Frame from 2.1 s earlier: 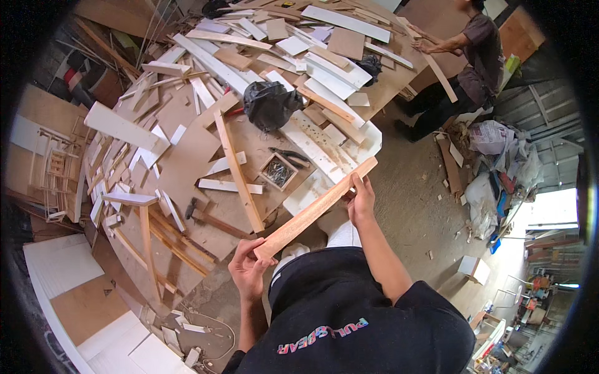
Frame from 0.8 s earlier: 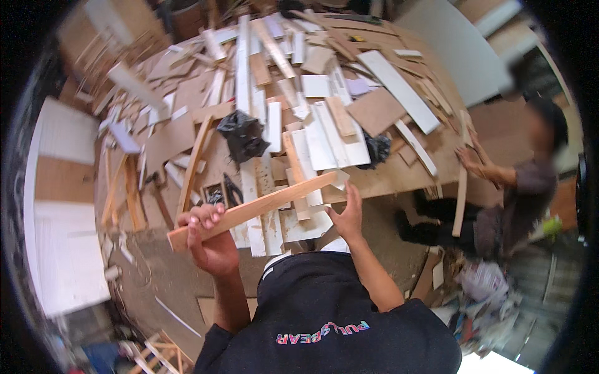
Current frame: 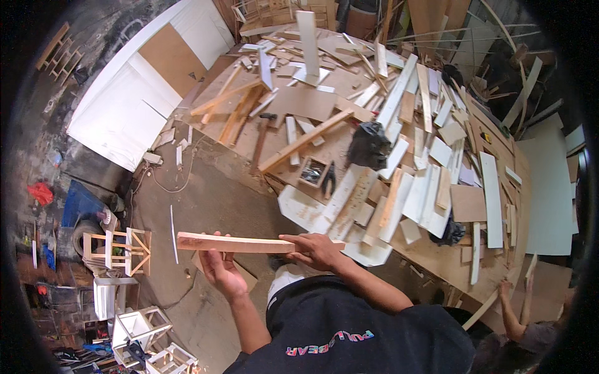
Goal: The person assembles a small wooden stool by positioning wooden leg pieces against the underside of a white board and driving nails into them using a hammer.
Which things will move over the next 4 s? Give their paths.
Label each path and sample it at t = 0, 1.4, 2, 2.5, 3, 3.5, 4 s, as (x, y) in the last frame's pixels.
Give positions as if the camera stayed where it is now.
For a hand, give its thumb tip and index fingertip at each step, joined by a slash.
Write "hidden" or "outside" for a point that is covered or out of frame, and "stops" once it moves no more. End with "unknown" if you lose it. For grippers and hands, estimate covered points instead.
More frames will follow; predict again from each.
wooden leg piece: (257, 245) (270, 89) (261, 110) (237, 64) (205, 43) (198, 38) (215, 85)
white board with attached leg: (265, 68) (265, 68) (265, 70) (235, 69) (208, 58) (209, 50) (222, 50)
left hand: (209, 250)/(202, 236) (223, 114)/(224, 101) (232, 87)/(237, 85) (200, 73)/(209, 73) (167, 61)/(188, 48) (177, 43)/(189, 38) (184, 38)/(192, 34)
right hand: (290, 256)/(282, 234) (252, 100)/(259, 105) (239, 115)/(248, 117) (230, 67)/(247, 69) (206, 48)/(220, 48) (196, 49)/(209, 45) (218, 82)/(230, 79)

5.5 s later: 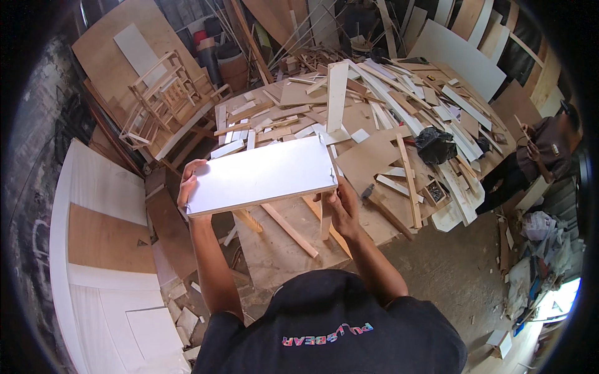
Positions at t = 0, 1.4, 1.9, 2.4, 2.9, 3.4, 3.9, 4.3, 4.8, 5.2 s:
wooden leg piece: (326, 215) (335, 225) (335, 231) (335, 219) (335, 219) (335, 219) (335, 219) (336, 223) stops
white board with attached leg: (262, 175) (269, 194) (268, 191) (274, 185) (268, 182) stops
hammer with wooden handle: (386, 210) (386, 210) (386, 210) (386, 210) (378, 204) (406, 163) (368, 174) (364, 180) (365, 182) (366, 184)
left hand: (190, 182)/(202, 160) (324, 198)/(325, 173) (321, 194)/(326, 171) (323, 188)/(327, 163) (313, 182)/(321, 158) (319, 178)/(316, 154) (324, 179)/(315, 152) (336, 190)/(314, 151) (336, 197)/(314, 155) (339, 201)/(317, 157)
right hand: (328, 195)/(320, 178) (333, 211)/(323, 198) (333, 209)/(322, 195) (363, 198)/(361, 183) (378, 215)/(385, 208) (413, 182)/(409, 170) (345, 202)/(352, 183) (337, 194)/(340, 185) (334, 198)/(338, 186) (334, 201)/(338, 191)

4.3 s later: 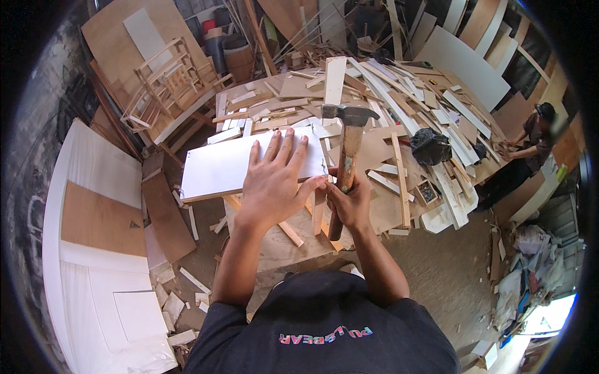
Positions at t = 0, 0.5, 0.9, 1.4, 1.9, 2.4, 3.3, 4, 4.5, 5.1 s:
wooden leg piece: (318, 209) (318, 211) (317, 211) (317, 211) (318, 211) (336, 197) (358, 170) (327, 184) (299, 194) (300, 192)
white board with attached leg: (255, 165) (253, 165) (253, 166) (253, 166) (251, 165) (261, 165) (225, 154) (246, 151) (219, 158) (228, 161)
hammer with wooden handle: (346, 165) (350, 170) (348, 171) (344, 172) (332, 178) (393, 172) (426, 169) (329, 181) (268, 192) (282, 193)
left hand: (319, 175)/(300, 136) (318, 181)/(300, 140) (320, 185)/(303, 141) (320, 186)/(303, 142) (316, 179)/(305, 145) (326, 183)/(320, 147) (286, 192)/(277, 164) (283, 190)/(286, 178) (271, 185)/(267, 157) (287, 176)/(285, 148)
right hand: (321, 180)/(324, 172) (317, 184)/(323, 173) (317, 186)/(322, 178) (320, 187)/(324, 180) (324, 188)/(327, 170) (367, 169)/(369, 155) (458, 163)/(454, 168) (321, 188)/(331, 174) (293, 190)/(301, 182) (301, 194)/(312, 184)

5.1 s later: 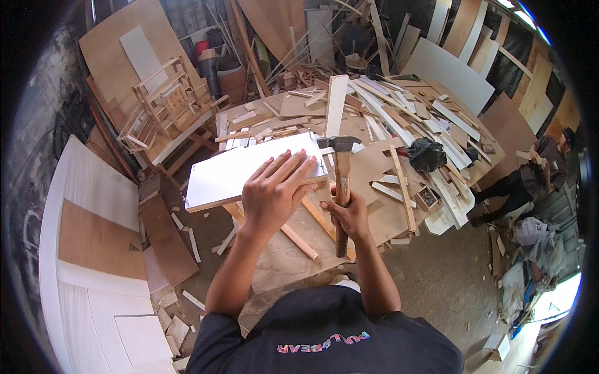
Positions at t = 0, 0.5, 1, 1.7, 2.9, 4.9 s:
wooden leg piece: (320, 201) (321, 199) (336, 218) (339, 221) stops
white board with attached leg: (256, 171) (257, 170) (279, 174) (278, 184) (278, 187) (271, 186)
hammer with wooden handle: (343, 187) (335, 186) (351, 187) (353, 184) (361, 187) (356, 184)
left hand: (314, 184)/(312, 158) (311, 189)/(310, 160) (333, 193)/(333, 167) (333, 205)/(330, 180) (335, 206)/(333, 182) (339, 157)/(311, 138)
right hand: (320, 204)/(329, 194) (316, 205)/(322, 196) (331, 204)/(335, 194) (334, 205)/(336, 192) (337, 206)/(340, 196) (337, 194)/(336, 185)

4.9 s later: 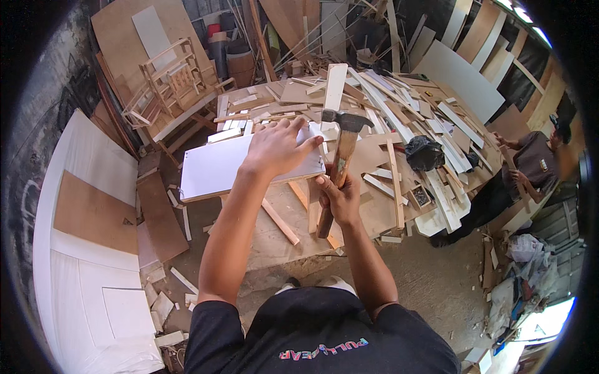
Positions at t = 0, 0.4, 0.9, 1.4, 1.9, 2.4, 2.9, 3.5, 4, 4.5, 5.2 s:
hammer with wooden handle: (338, 168) (339, 167) (371, 169) (362, 143) (362, 126) (393, 106) (363, 127) (351, 147) (357, 155) (370, 135) (382, 160)
left hand: (321, 139)/(297, 120) (317, 136)/(292, 120) (308, 135)/(293, 128) (297, 133)/(292, 134) (297, 131)/(291, 132) (298, 129)/(294, 130) (296, 132)/(291, 133) (299, 132)/(295, 132) (302, 131)/(296, 133) (304, 131)/(298, 131) (306, 126)/(296, 128)
right hand: (316, 177)/(318, 168) (320, 176)/(321, 169) (360, 175)/(360, 167) (359, 154)/(346, 117) (364, 139)/(346, 97) (377, 120)/(374, 79) (367, 129)/(354, 97) (353, 154)/(340, 115) (357, 152)/(346, 115) (360, 151)/(356, 110) (355, 164)/(366, 147)

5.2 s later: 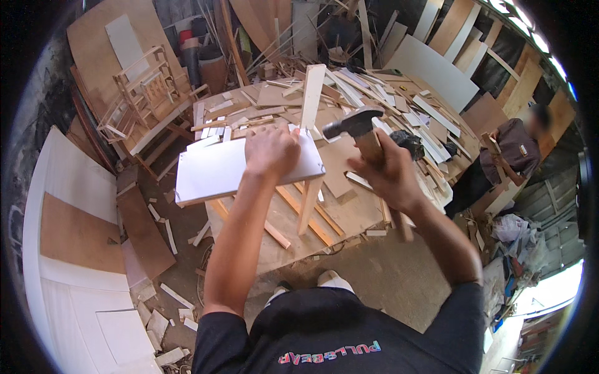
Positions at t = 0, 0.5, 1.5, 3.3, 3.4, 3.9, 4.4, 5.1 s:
wooden leg piece: (308, 204) (306, 207) (306, 210) (305, 214) (307, 214) (322, 208) (323, 209) (313, 199)
white board with attached leg: (250, 166) (247, 160) (246, 165) (245, 169) (242, 172) (244, 169) (235, 171) (237, 169)
hammer with wooden handle: (374, 159) (330, 182) (328, 186) (337, 198) (335, 196) (331, 190) (326, 191) (345, 184)
left hand: (294, 130)/(282, 132) (291, 127)/(280, 128) (290, 130)/(280, 129) (295, 211)/(292, 193) (291, 228)/(285, 213) (271, 212)/(271, 205) (268, 139)/(257, 137) (272, 139)/(257, 138)
right hand: (349, 165)/(358, 147) (300, 178)/(316, 164) (297, 184)/(313, 166) (309, 193)/(319, 172) (306, 194)/(316, 175) (303, 194)/(313, 173) (301, 193)/(307, 174) (321, 178)/(321, 165)

